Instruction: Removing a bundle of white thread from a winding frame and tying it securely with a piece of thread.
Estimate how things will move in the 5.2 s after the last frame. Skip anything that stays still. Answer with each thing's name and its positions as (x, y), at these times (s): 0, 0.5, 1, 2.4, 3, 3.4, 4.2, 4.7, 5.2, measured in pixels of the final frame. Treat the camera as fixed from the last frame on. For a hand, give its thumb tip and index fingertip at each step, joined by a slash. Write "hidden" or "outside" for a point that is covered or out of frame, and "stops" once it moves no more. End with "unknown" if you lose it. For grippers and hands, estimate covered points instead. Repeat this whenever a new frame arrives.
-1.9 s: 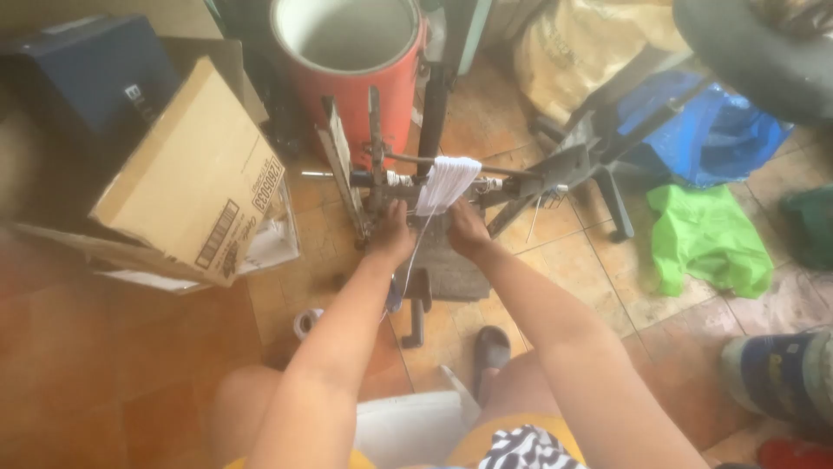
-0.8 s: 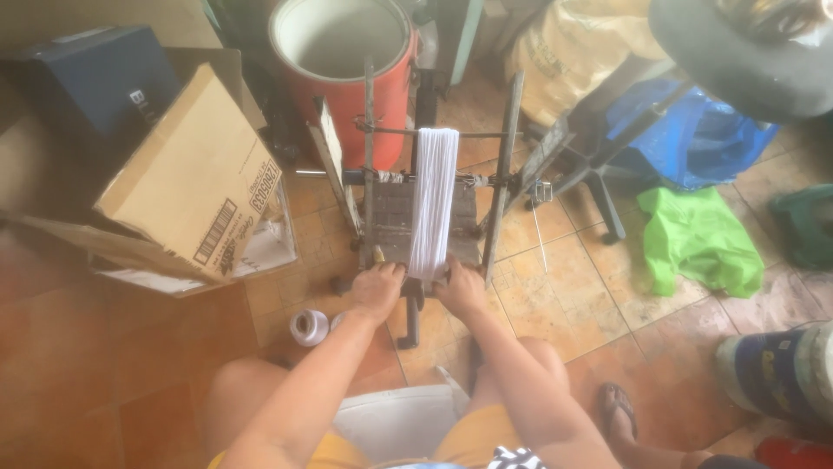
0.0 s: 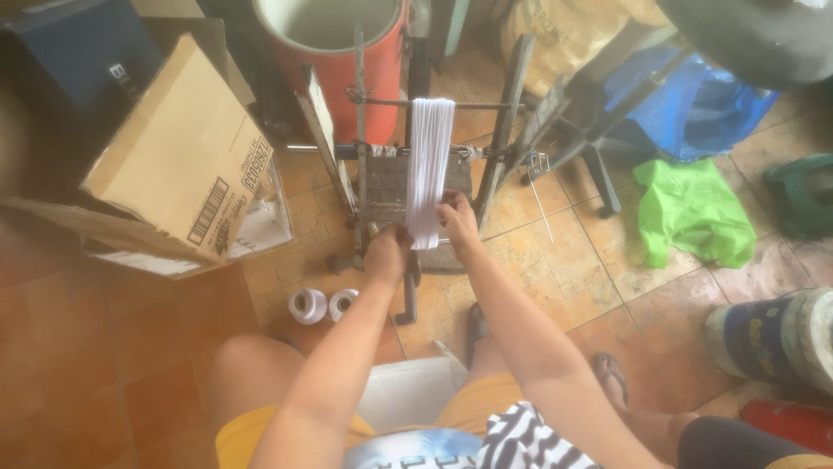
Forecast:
knife with yellowish handle: (372, 228) (372, 228) (372, 228) (372, 228) (372, 228) (374, 237) (292, 223) (394, 175) (421, 169)
left hand: (413, 240)/(408, 234) (416, 250)/(413, 248) (417, 250)/(414, 252) (415, 260)/(413, 262) (411, 274)/(415, 269) (385, 257)/(365, 247) (306, 251)/(313, 256) (399, 187)/(392, 177) (406, 172)/(404, 170)
right hand: (436, 206)/(444, 193) (439, 180)/(449, 168) (427, 168)/(439, 161) (407, 165)/(418, 170) (413, 169)/(414, 167) (416, 167)/(414, 172) (443, 155)/(433, 175) (425, 178)/(423, 177) (425, 171)/(421, 181)

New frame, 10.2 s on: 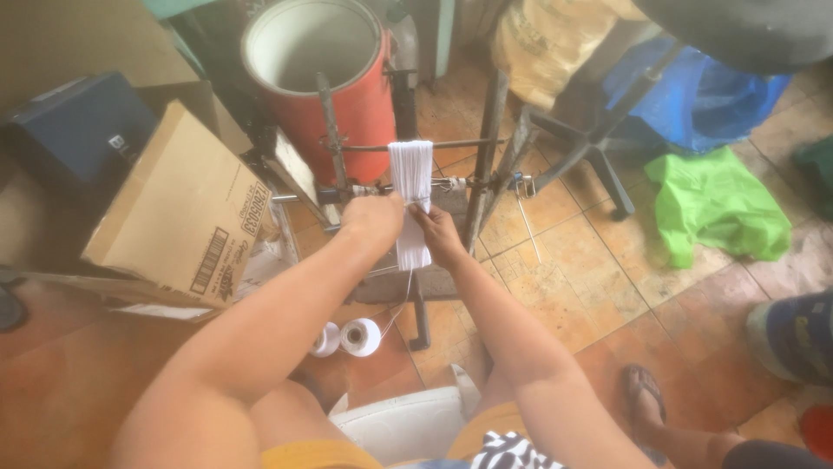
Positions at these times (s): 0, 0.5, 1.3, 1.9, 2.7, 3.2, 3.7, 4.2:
left hand: (383, 213)/(385, 214) (376, 214)/(380, 213) (373, 214)/(375, 212) (377, 210)/(378, 209) (388, 219)/(387, 210) (393, 221)/(388, 212) (400, 230)/(384, 218) (396, 228)/(390, 219)

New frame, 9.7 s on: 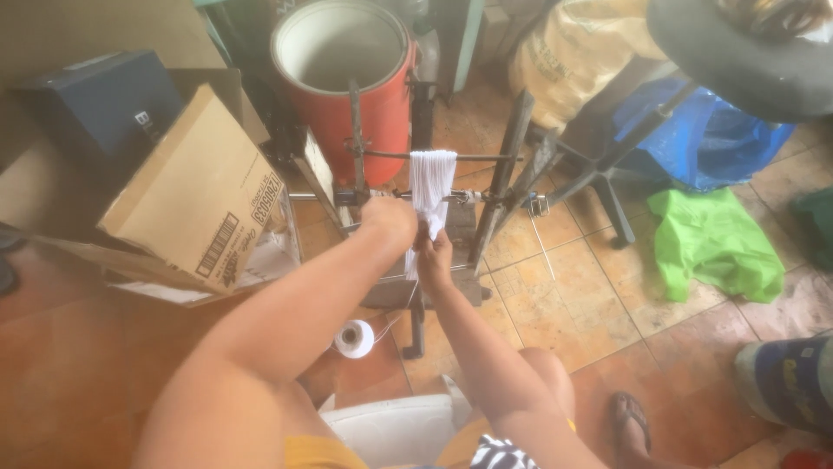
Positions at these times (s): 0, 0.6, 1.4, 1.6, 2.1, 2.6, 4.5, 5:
white thread bundle: (431, 208) (431, 209) (431, 211) (425, 212) (417, 238) (427, 256) hidden (386, 232)
knife with yellowish handle: hidden (417, 218) (415, 218) (411, 221) (349, 299) (379, 273) (340, 343) hidden
left hand: (395, 229)/(397, 231) (393, 227)/(390, 231) (390, 226)/(388, 230) (389, 222)/(389, 223) (349, 301)/(349, 302) (394, 305)/(380, 282) (338, 411)/(329, 317) (411, 299)/(418, 249)
right hand: (425, 222)/(415, 231) (428, 218)/(418, 228) (426, 220)/(416, 230) (435, 224)/(424, 233) (460, 248)/(448, 257) (458, 248)/(459, 247) unknown

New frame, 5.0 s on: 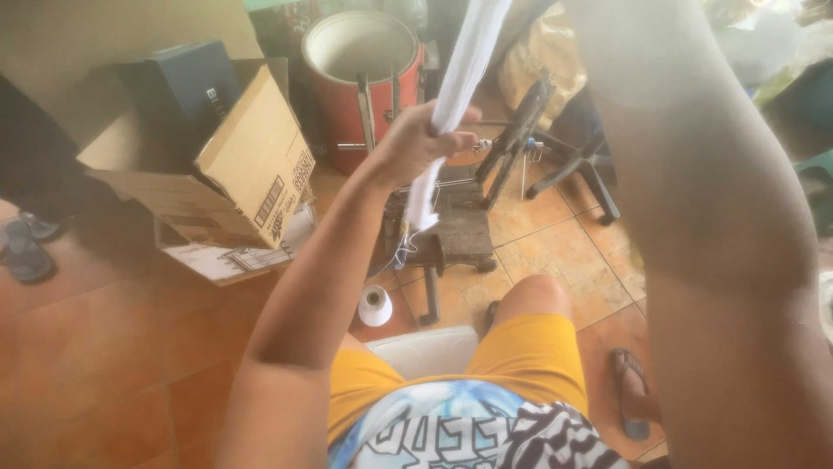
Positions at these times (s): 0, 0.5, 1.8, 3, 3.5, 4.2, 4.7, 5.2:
white thread bundle: (454, 98) (420, 80) (446, 201) (452, 226) (460, 227) (477, 267) stops
knife with yellowish handle: hidden hidden hidden (402, 229) (371, 240) (435, 249) (440, 239) (440, 239)
left hand: (473, 143)/(473, 116) (437, 73)/(441, 59) (485, 182)/(460, 189) (402, 251)/(392, 239) (376, 254)/(365, 252) (425, 260)/(420, 258) (431, 246)/(424, 247) (425, 243)/(421, 245)

